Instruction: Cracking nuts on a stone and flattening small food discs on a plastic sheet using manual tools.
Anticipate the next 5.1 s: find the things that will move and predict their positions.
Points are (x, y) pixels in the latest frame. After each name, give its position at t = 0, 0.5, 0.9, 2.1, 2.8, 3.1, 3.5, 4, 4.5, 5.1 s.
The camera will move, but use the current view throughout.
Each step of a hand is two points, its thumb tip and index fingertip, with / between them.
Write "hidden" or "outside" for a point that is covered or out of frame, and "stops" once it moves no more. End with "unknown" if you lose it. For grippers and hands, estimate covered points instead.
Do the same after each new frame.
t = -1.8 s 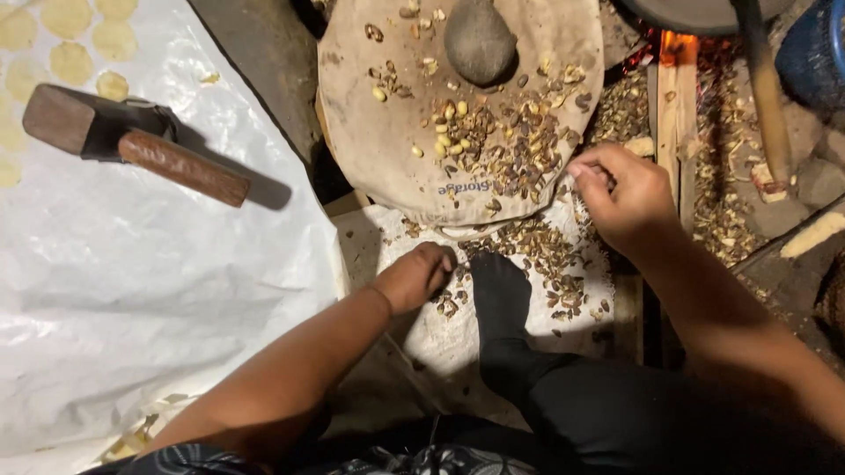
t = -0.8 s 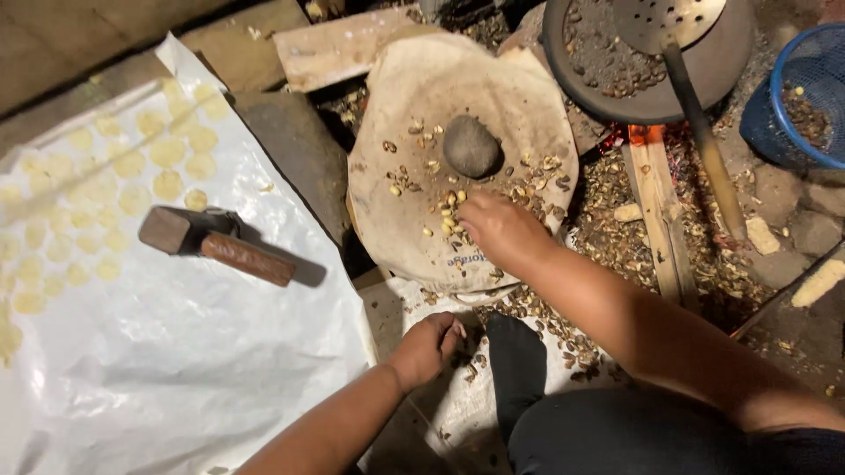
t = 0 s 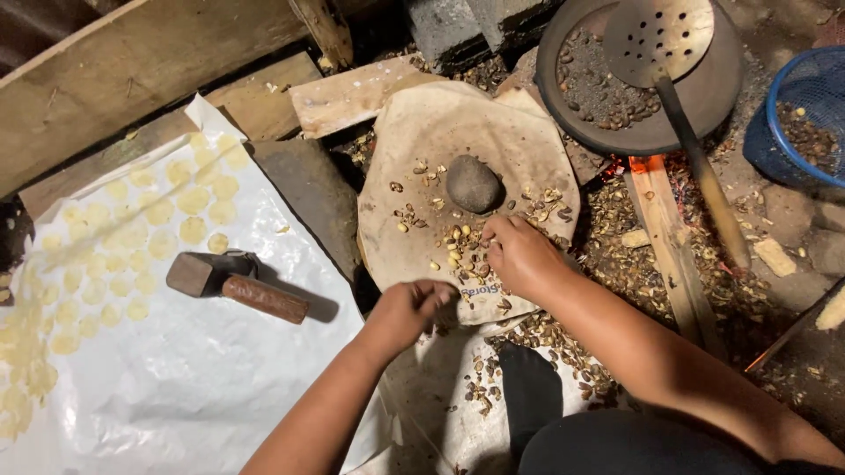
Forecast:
handful of pale yellow shelled kernels: (457, 247) (457, 247) (457, 247) hidden hidden (396, 270) (368, 273) hidden hidden (412, 237)
left hand: (447, 298)/(448, 303) (452, 242)/(452, 236) (448, 247)/(446, 244) (457, 267)/(457, 261) (393, 241)/(399, 267) (394, 240)/(407, 261) (371, 240)/(367, 261) (381, 225)/(390, 235) (413, 226)/(404, 219) (392, 218)/(419, 198)
right hand: (497, 251)/(489, 237) (510, 241)/(489, 235) (513, 243)/(496, 232) (465, 233)/(473, 239) (459, 234)/(465, 234) (466, 244)/(463, 238) (470, 264)/(464, 261) (489, 226)/(485, 230) (472, 236)/(476, 232) (477, 239)/(474, 239)

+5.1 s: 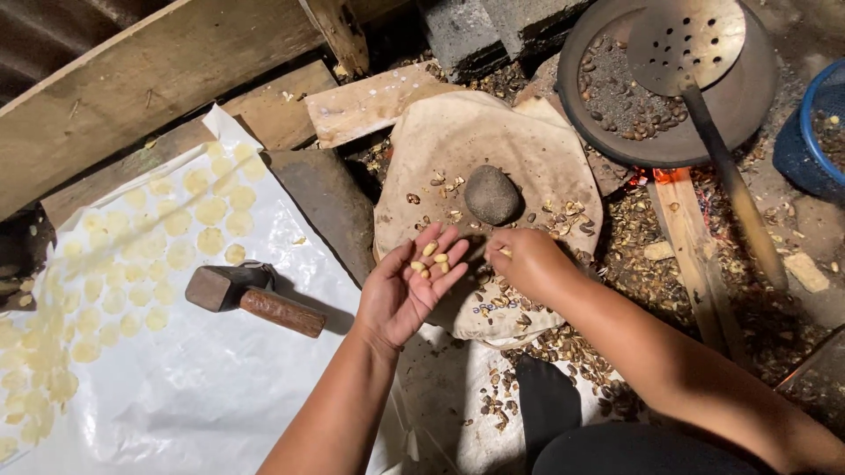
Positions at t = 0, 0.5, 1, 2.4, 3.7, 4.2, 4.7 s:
square-headed hammer with wooden handle: (244, 296) (244, 296) (244, 296) (244, 296) (196, 210) (180, 223) (197, 222)
handful of pale yellow shelled kernels: (430, 261) (436, 283) (416, 275) (96, 255) hidden hidden hidden
left hand: (409, 242)/(437, 222) (423, 248)/(432, 255) (374, 243)/(420, 242) (65, 243)/(107, 219) (203, 286)/(201, 277) (228, 258)/(227, 255) (214, 271)/(209, 264)
right hand: (497, 262)/(492, 261) (495, 282)/(488, 272) (473, 298)/(460, 291) (308, 296)/(310, 262) (226, 231)/(268, 207) (222, 236)/(252, 230) (232, 235)/(269, 225)

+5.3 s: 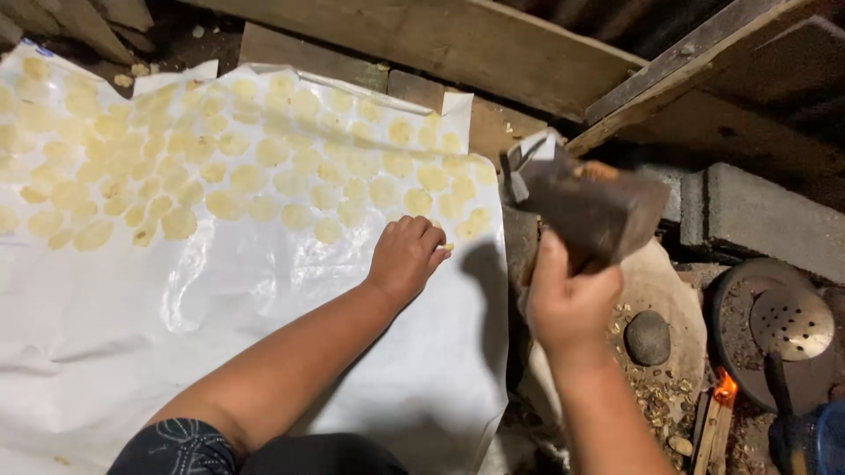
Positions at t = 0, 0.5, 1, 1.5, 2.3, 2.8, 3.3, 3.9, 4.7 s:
square-headed hammer with wooden handle: (584, 214) (490, 236) (536, 243) (467, 240) (444, 267) (435, 252) (415, 263) (401, 244) (440, 177)
left hand: (447, 255)/(439, 243) (408, 254)/(406, 245) (414, 260)/(408, 247) (388, 265)/(383, 262) (396, 276)/(386, 255) (376, 270)/(377, 268) (360, 263)/(362, 257) (359, 265)/(352, 251) (374, 240)/(377, 215)
right hand: (545, 231)/(544, 248) (479, 260)/(503, 257) (501, 268)/(499, 282) (458, 263)/(483, 266) (433, 285)/(461, 269) (432, 278)/(457, 277) (416, 293)/(440, 285) (404, 273)/(433, 261) (439, 211)/(450, 213)

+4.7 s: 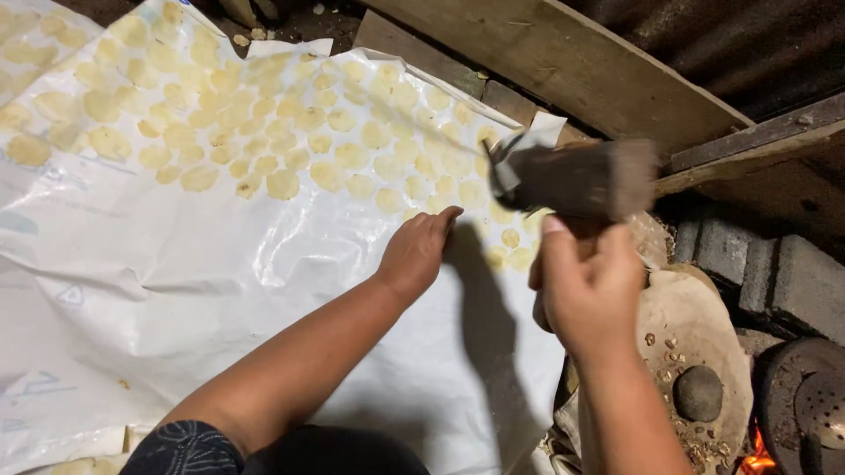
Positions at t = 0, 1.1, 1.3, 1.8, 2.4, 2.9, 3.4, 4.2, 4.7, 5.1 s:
square-headed hammer with wooden handle: (577, 186) (595, 179) (504, 237) (464, 227) (457, 241) (505, 208) (416, 253) (547, 153) (400, 188) (387, 220)
left hand: (445, 234)/(454, 210) (426, 248)/(429, 218) (411, 246)/(415, 221) (389, 258)/(397, 249) (384, 259)/(383, 242) (395, 249)/(407, 240) (355, 237)/(362, 229) (371, 241)/(369, 202) (320, 219)/(322, 199) (319, 229)/(325, 206)
right hand: (550, 218)/(559, 222) (560, 230)/(574, 222) (479, 273)/(491, 260) (453, 258)/(479, 260) (440, 281)/(460, 292) (479, 246)/(501, 254) (416, 285)/(445, 277) (490, 192)/(485, 217) (401, 227)/(432, 225) (392, 249)/(418, 245)

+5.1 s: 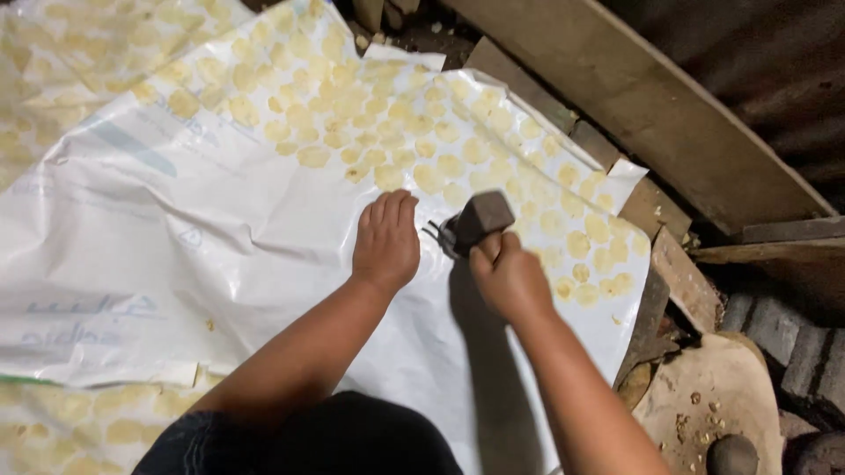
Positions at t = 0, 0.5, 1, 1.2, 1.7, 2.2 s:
square-headed hammer with wooden handle: (478, 226) (472, 214) (476, 200) (488, 215) (558, 354) (593, 361)
left hand: (407, 219)/(417, 199) (408, 218)/(415, 197) (411, 220)/(408, 188) (425, 221)/(408, 180) (435, 221)/(418, 174) (450, 184)/(432, 137)
right hand: (475, 254)/(498, 256) (470, 244)/(494, 243) (474, 228)/(493, 229) (481, 248)/(504, 247) (547, 383)/(569, 369) (660, 342)/(628, 349)

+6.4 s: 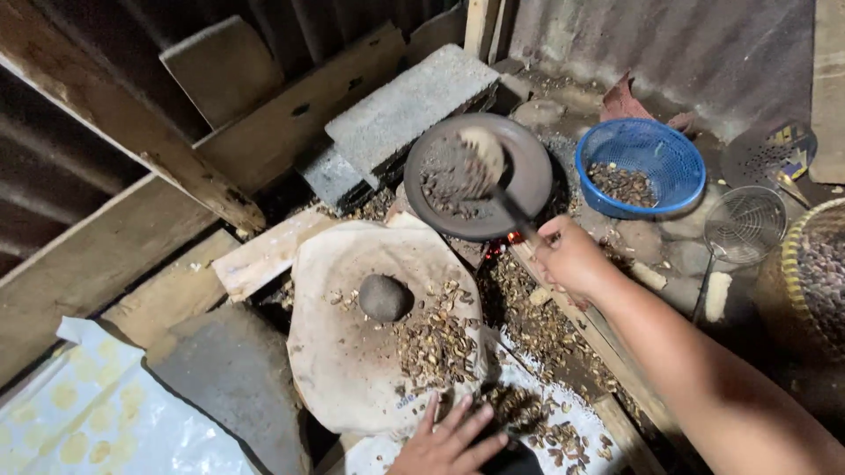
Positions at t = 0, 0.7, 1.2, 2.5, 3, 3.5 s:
perforated metal skimmer with wooden handle: (503, 198) (528, 211) (500, 220) (486, 214) (462, 192) (477, 189)
left hand: (484, 460)/(496, 423) (373, 352)/(340, 324) (374, 350)/(342, 323) (390, 367)/(393, 341) (332, 306)/(342, 308) (310, 365)/(323, 361)
right hand: (541, 254)/(543, 240) (593, 308)/(592, 270) (568, 296)/(566, 269) (567, 287)/(559, 261) (554, 288)/(550, 256) (371, 329)/(368, 280)

